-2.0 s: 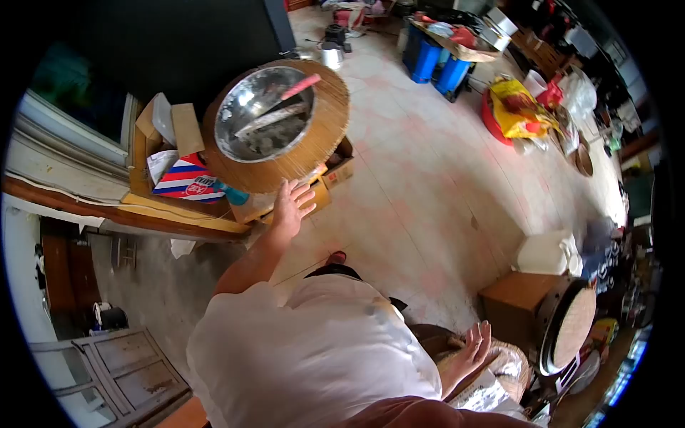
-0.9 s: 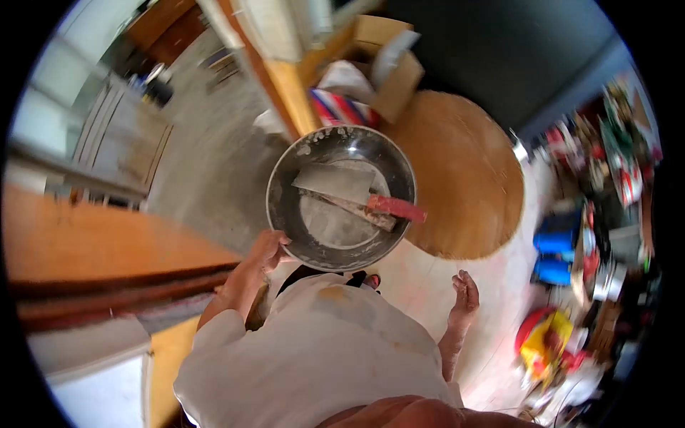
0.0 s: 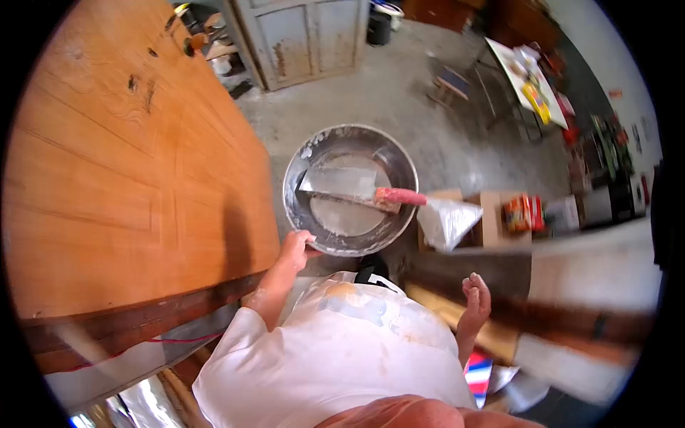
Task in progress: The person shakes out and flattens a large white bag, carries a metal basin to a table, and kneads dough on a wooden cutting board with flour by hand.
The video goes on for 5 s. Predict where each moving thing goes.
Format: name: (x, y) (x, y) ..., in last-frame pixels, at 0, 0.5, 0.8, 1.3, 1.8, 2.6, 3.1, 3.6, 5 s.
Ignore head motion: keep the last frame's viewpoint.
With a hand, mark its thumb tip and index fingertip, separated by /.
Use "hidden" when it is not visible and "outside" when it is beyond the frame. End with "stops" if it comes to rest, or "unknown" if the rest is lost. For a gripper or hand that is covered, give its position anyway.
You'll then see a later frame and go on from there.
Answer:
stainless steel basin: (350, 189) (426, 148) (376, 47) (233, 48) (163, 104) (124, 120) (129, 87) (144, 53) (146, 52)
cleaver with red handle: (359, 187) (426, 144) (384, 51) (243, 46) (169, 105) (129, 119) (127, 79) (142, 49) (174, 22)
floury wooden rolling pin: (353, 201) (434, 158) (389, 49) (241, 37) (166, 92) (124, 111) (129, 83) hidden (144, 46)
left hand: (310, 236)/(315, 236) (399, 239)/(388, 230) (370, 145)/(374, 147) (265, 94)/(267, 92) (189, 122)/(190, 123) (130, 136)/(131, 135) (126, 113)/(127, 113) (139, 76)/(142, 74) (144, 62)/(145, 62)
right hand: (474, 289)/(475, 277) (550, 148)/(543, 137) (548, 64)/(538, 62) outside (214, 21)/(211, 26) (156, 58)/(154, 60) (141, 79)/(135, 75) (150, 51)/(149, 49) (175, 25)/(177, 22)

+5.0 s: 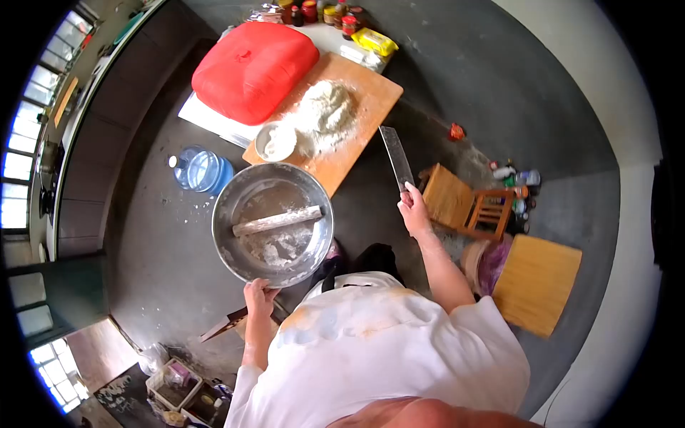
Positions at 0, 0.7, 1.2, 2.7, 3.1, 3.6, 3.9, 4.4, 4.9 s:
stainless steel basin: (273, 225) (294, 180) (294, 177) (300, 212) (307, 207) (296, 237) (276, 213) (277, 100) (304, 224)
cleaver with red handle: (399, 165) (360, 85) (334, 77) (334, 77) (334, 77) (334, 77) (334, 77) (334, 77) hidden
floury wooden rolling pin: (277, 220) (276, 121) (260, 144) (271, 134) (271, 134) (271, 134) (271, 134) (271, 134) hidden
left hand: (267, 282)/(268, 284) (310, 213)/(308, 209) (316, 215)/(311, 212) (326, 243)/(320, 244) (336, 238)/(328, 238) (332, 267)/(325, 269) (300, 245)/(298, 246) (295, 267)/(290, 269) (348, 308)/(326, 314)
right hand: (400, 203)/(405, 185) (371, 106)/(368, 93) (310, 150)/(292, 151) (324, 187)/(300, 176) (311, 241)/(286, 242) (338, 226)/(322, 231) (331, 208)/(328, 213) (308, 78)/(303, 90) (348, 212)/(343, 208)

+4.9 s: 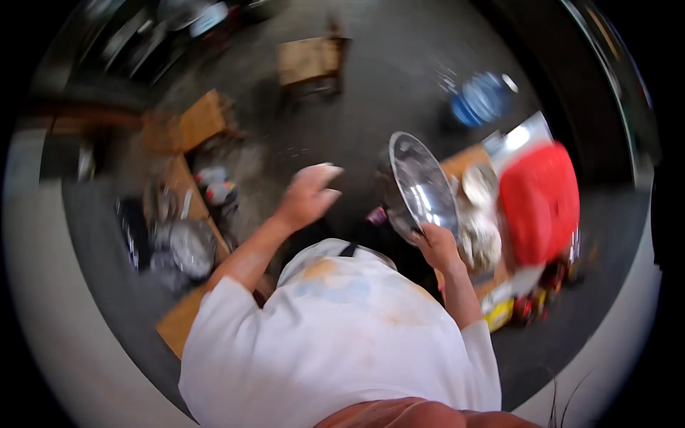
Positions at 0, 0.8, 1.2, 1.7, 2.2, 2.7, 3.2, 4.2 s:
stainless steel basin: (420, 190) (163, 202) (191, 254) (206, 246) (207, 244) (202, 244) (197, 247) hidden
left hand: (330, 193)/(337, 170) (167, 231)/(167, 231) (196, 284)/(198, 278) (221, 277)/(224, 271) (221, 273)/(222, 266) (211, 274)/(217, 269) (213, 259)/(224, 255) (354, 161)/(354, 167)
right hand: (412, 235)/(416, 231) (168, 193)/(154, 192) (184, 189)/(178, 186) unknown

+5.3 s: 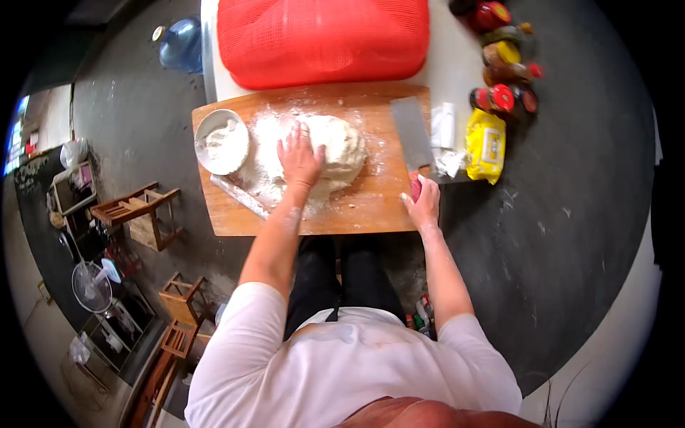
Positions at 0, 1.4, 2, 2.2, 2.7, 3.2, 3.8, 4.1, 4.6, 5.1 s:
cleaver with red handle: (413, 143) (412, 141) (412, 141) (413, 141) (401, 146) (370, 142) (386, 131) (331, 136) (346, 143) (351, 148)
lump of floury dough: (330, 151) (329, 149) (311, 179) (309, 187) (311, 181) (302, 185) (304, 184) (302, 183) (301, 181) (304, 186)
red plastic mesh food cover: (323, 32) (323, 32) (323, 32) (323, 32) (323, 32) (323, 32) (323, 32) (323, 32) (323, 32) outside
left hand: (322, 146)/(302, 125) (333, 113)/(326, 105) (314, 175)/(314, 167) (298, 193)/(300, 177) (321, 178)/(317, 163) (311, 198)/(314, 179) (310, 197)/(312, 178) (310, 198)/(312, 179) (309, 200)/(309, 180) (348, 91)/(347, 77)
right hand: (402, 199)/(417, 180) (328, 158)/(347, 132) (389, 193)/(414, 168) (400, 187)/(422, 160) (416, 170)/(415, 171) (387, 165)/(390, 166) (394, 151)/(397, 157) (355, 154)/(362, 156) (363, 160)/(369, 167) (363, 162)/(375, 166)

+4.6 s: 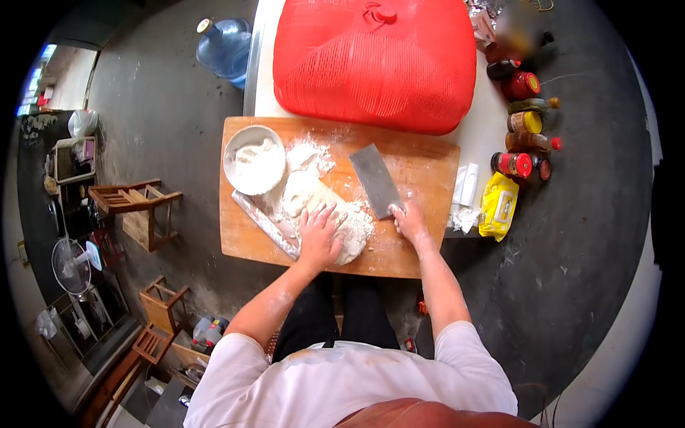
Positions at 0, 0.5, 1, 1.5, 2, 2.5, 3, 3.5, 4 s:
cleaver with red handle: (379, 188) (381, 194) (381, 194) (398, 202) (391, 214) (384, 199) (390, 211) (392, 219) (389, 223)
red plastic mesh food cover: (374, 57) (383, 40) (386, 44) (376, 91) stops
left hand: (339, 238)/(342, 218) (393, 139)/(394, 126) (405, 133)/(402, 118) (311, 238)/(314, 228) (312, 245)/(317, 235) (315, 247)/(320, 238) (310, 243)/(316, 233) (276, 249)/(280, 236) (277, 248)/(282, 236)
right hand: (390, 207)/(393, 214) (388, 208)/(398, 213) (390, 208)/(395, 215) (405, 225)/(407, 229) (397, 236)/(401, 242) (392, 220)/(395, 224) (397, 232)/(399, 235) (406, 232)/(401, 233) (408, 236)/(403, 233)

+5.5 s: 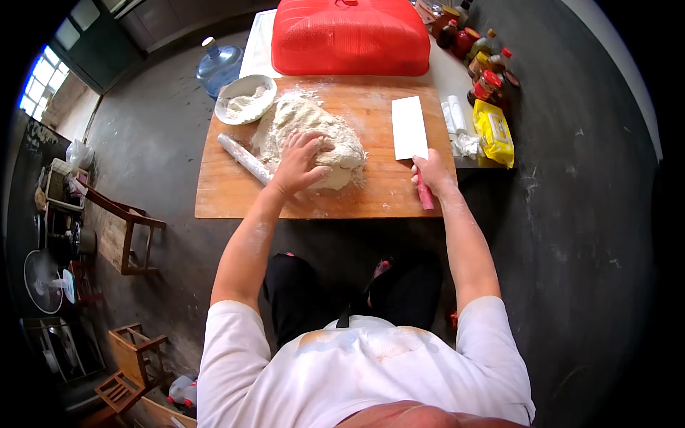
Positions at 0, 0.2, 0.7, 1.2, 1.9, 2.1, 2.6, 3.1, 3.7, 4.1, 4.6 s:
cleaver with red handle: (411, 137) (381, 136) (370, 136) (351, 137) stops
lump of floury dough: (319, 148) (318, 146) (304, 137) stops
left hand: (325, 170)/(327, 147) (327, 149)/(332, 138) (372, 128)/(379, 99) (328, 94)/(346, 90) (338, 134)/(337, 102) (336, 137)/(341, 108) (348, 154)/(351, 148) (346, 155)/(354, 135) (330, 150)/(331, 132) (305, 101)/(312, 93) (318, 108)/(331, 98)
right hand: (409, 156)/(409, 159) (388, 157)/(389, 160) (387, 96)/(368, 95) (330, 93)/(335, 78) (336, 95)/(330, 100) (347, 91)/(340, 96) (312, 139)/(313, 139) (325, 104)/(334, 117) (331, 106)/(327, 107) (320, 111)/(316, 110) (319, 102)/(334, 76)

